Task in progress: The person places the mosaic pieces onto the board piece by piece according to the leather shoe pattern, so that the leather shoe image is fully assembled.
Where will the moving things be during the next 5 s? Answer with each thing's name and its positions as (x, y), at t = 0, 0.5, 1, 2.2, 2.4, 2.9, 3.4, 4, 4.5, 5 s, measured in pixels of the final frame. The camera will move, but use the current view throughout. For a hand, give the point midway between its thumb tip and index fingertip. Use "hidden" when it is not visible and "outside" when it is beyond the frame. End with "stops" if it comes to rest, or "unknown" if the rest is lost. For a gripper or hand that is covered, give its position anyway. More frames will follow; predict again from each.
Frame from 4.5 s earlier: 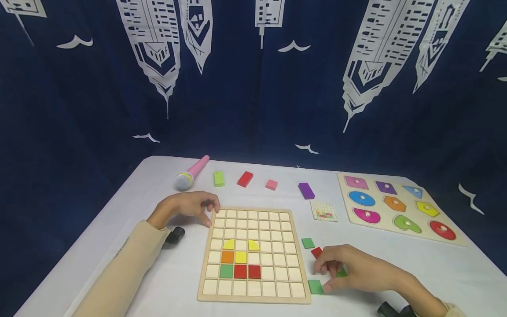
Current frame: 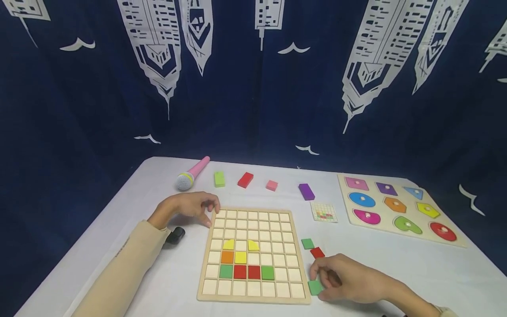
green square tile: (316, 287) (293, 268) (281, 270) stops
right hand: (322, 290) (299, 272) (286, 273) (286, 280) (288, 275) (298, 260) (311, 244) stops

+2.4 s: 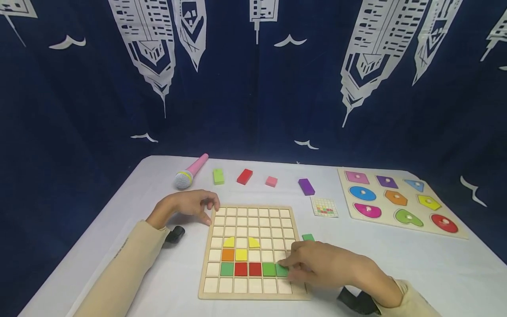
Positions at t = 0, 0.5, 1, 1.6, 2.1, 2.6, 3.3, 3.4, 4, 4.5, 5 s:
green square tile: (308, 238) (308, 238) (308, 238) (309, 239) (308, 238) (306, 237) (270, 243) (264, 245) (253, 256) stops
right hand: (288, 273) (299, 257) (312, 241) (316, 240) (314, 239) (313, 240) (276, 245) (271, 247) (260, 258) (256, 246) (257, 245)

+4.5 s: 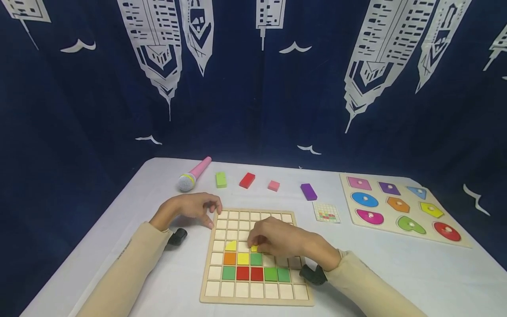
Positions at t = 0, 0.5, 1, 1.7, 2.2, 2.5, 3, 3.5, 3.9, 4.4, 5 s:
red square tile: (322, 256) (322, 256) (322, 256) (322, 256) (318, 252) (316, 251) (304, 254) (274, 262) stops
right hand: (258, 249) (260, 249) (300, 255) (327, 254) (324, 254) (323, 253) (310, 258) (282, 263) (277, 261) (277, 263) (302, 262)

